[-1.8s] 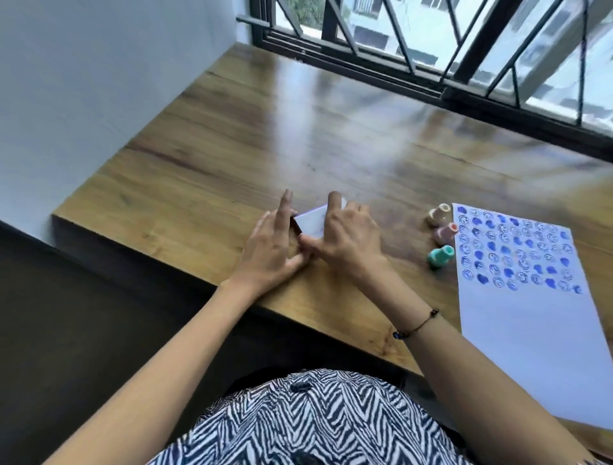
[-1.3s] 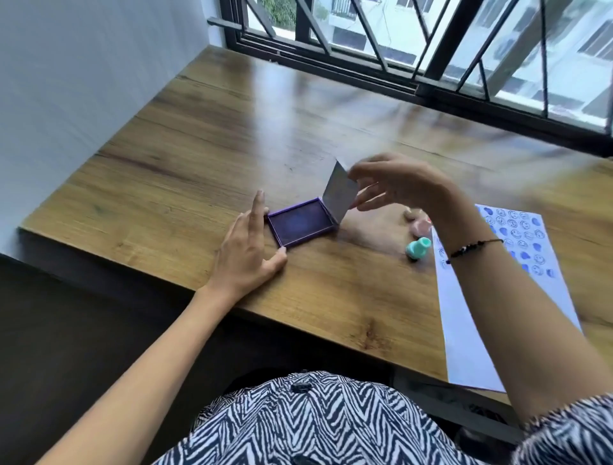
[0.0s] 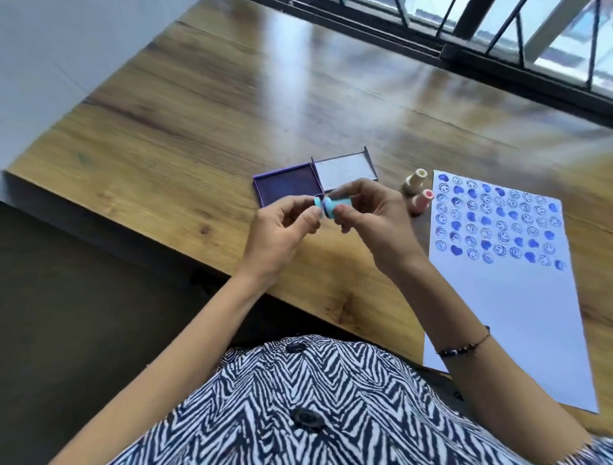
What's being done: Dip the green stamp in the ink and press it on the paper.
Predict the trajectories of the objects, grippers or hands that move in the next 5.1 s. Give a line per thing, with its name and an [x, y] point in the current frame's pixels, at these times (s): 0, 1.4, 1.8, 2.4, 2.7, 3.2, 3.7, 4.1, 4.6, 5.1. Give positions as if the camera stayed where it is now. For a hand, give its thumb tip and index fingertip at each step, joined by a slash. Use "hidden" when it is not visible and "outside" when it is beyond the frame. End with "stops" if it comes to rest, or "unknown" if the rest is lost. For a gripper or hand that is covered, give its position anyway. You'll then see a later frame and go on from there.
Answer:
green stamp: [336, 206] [273, 186] [382, 208] [522, 261] [512, 260] [506, 260] [547, 267] [533, 271] [489, 259] [418, 233]
green stamp cap: [318, 204] [261, 190] [351, 211] [491, 292] [491, 292] [491, 291] [491, 290] [493, 262] [471, 251] hidden
left hand: [318, 208]/[323, 200] [262, 194]/[261, 181] [350, 218]/[350, 202] [493, 291]/[490, 274] [494, 289]/[488, 274] [493, 289]/[489, 272] [494, 291]/[492, 272] [490, 266]/[492, 256] [468, 257]/[478, 244] [397, 217]/[403, 206]
right hand: [334, 208]/[332, 200] [268, 194]/[273, 184] [373, 212]/[374, 199] [519, 264]/[517, 253] [512, 260]/[515, 251] [519, 263]/[511, 254] [541, 269]/[536, 258] [528, 268]/[535, 263] [483, 254]/[488, 249] [417, 226]/[423, 206]

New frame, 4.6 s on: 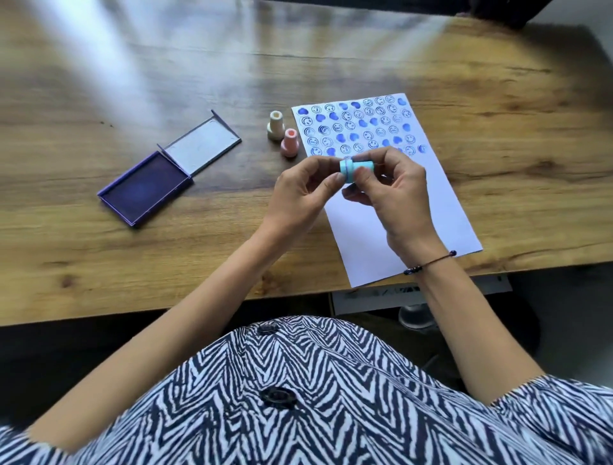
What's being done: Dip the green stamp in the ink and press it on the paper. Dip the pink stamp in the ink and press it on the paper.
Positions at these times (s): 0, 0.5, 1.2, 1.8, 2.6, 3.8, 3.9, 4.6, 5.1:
green stamp: [357, 170] [296, 174] stops
pink stamp: [290, 143] [290, 143] [242, 144] [135, 162] [135, 193] [156, 163] [207, 148] [403, 158] [398, 162]
pink stamp cap: hidden hidden [232, 148] [85, 203] [85, 203] [114, 188] [166, 170] [397, 195] [400, 196]
left hand: [343, 176]/[346, 160] [271, 168]/[273, 154] [236, 153]/[235, 146] [82, 195]/[98, 204] [90, 200]/[87, 197] [118, 188]/[118, 185] [170, 171]/[169, 166] [396, 198]/[389, 189] [400, 198]/[393, 188]
right hand: [353, 167]/[354, 161] [294, 168]/[290, 146] [243, 135]/[242, 135] [123, 161]/[122, 161] [128, 177]/[126, 183] [155, 160]/[143, 162] [196, 148]/[193, 144] [407, 154]/[400, 151] [404, 153]/[398, 153]

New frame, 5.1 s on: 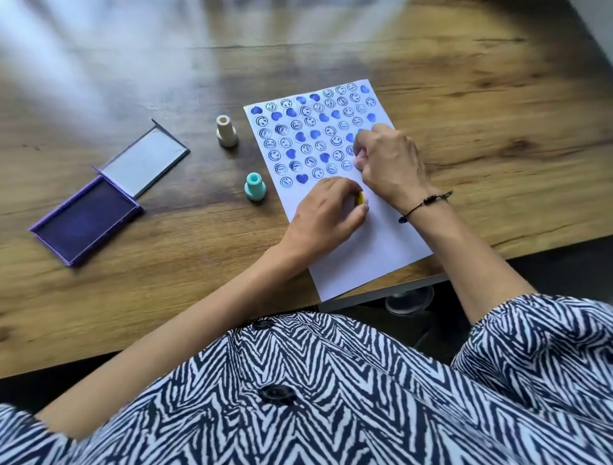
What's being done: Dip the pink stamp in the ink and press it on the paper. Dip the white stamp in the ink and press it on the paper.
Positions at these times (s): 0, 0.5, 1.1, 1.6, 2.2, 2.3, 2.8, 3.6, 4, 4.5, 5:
pink stamp: [360, 159] [359, 162] [391, 156] [358, 178] [269, 212] stops
white stamp: [226, 131] [226, 131] [226, 131] [226, 131] [226, 131] [226, 131] [219, 136] [54, 197] [82, 220] [64, 191] [84, 217]
pink stamp cap: [362, 198] [361, 200] [351, 182] [341, 178] hidden hidden hidden hidden hidden hidden hidden
white stamp cap: hidden hidden hidden hidden hidden hidden hidden [21, 254] [14, 247] [26, 246] [33, 244]
left hand: [362, 201]/[354, 189] [362, 202]/[356, 191] [354, 186]/[351, 177] [341, 184]/[343, 173] [238, 204]/[234, 194] [228, 203]/[228, 194] [177, 175]/[177, 163] [19, 250]/[14, 247] [17, 246]/[13, 240] [28, 246]/[20, 238] [33, 245]/[23, 235]
right hand: [365, 150]/[360, 149] [369, 151]/[360, 152] [380, 156]/[388, 153] [345, 174]/[351, 172] [263, 207]/[265, 202] [258, 209]/[267, 199] [209, 132]/[212, 124] [32, 197]/[23, 201] [61, 218]/[56, 216] [32, 189]/[29, 192] [66, 215]/[60, 218]

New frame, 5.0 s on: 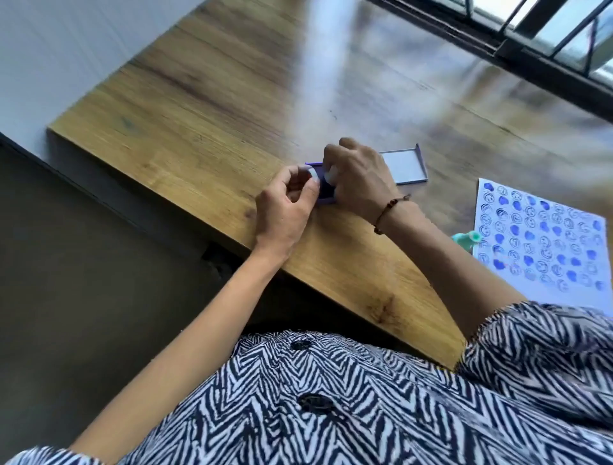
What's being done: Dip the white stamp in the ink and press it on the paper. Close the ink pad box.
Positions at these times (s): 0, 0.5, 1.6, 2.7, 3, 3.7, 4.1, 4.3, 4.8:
white stamp: [330, 175] [453, 177] [584, 291] outside outside [568, 317] [479, 293] [470, 289] [467, 291]
white stamp cap: [313, 175] [412, 173] [555, 312] [557, 310] [560, 300] [552, 306] hidden hidden hidden
white paper with blue stamp prints: [541, 288] [541, 288] [541, 293] [547, 299] stops
left hand: [315, 176]/[312, 166] [415, 175]/[416, 165] [552, 311]/[561, 303] [555, 310]/[564, 301] [558, 303]/[569, 295] [550, 307]/[551, 296] [466, 266]/[477, 251] [438, 254]/[452, 241] [411, 187]/[413, 143]
right hand: [336, 170]/[329, 169] [449, 176]/[447, 168] [589, 291]/[583, 281] outside [603, 313]/outside [559, 306]/[575, 309] [483, 288]/[487, 284] [470, 282]/[479, 277] [450, 197]/[471, 208]

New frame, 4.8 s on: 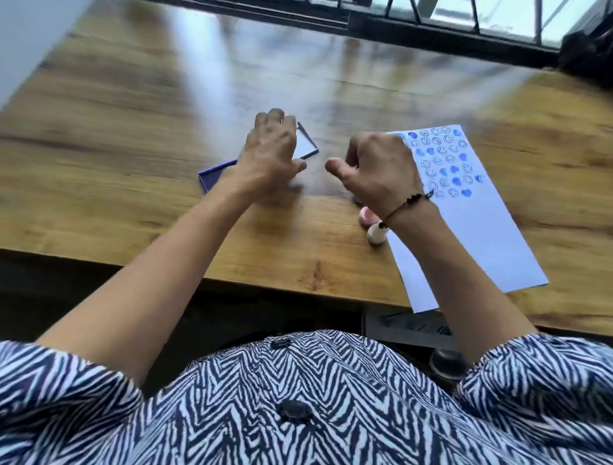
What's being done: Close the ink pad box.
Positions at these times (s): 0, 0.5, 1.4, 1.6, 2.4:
purple ink pad box with white lid: [235, 174] [265, 155] [235, 187] [235, 186] [228, 179]
left hand: [302, 160]/[288, 122] [298, 148]/[278, 110] [192, 145]/[203, 132] [195, 146]/[203, 135] [194, 147]/[201, 138]
right hand: [325, 155]/[350, 159] [299, 142]/[305, 152] [221, 220]/[246, 185] [220, 217]/[249, 183] [205, 203]/[236, 163]

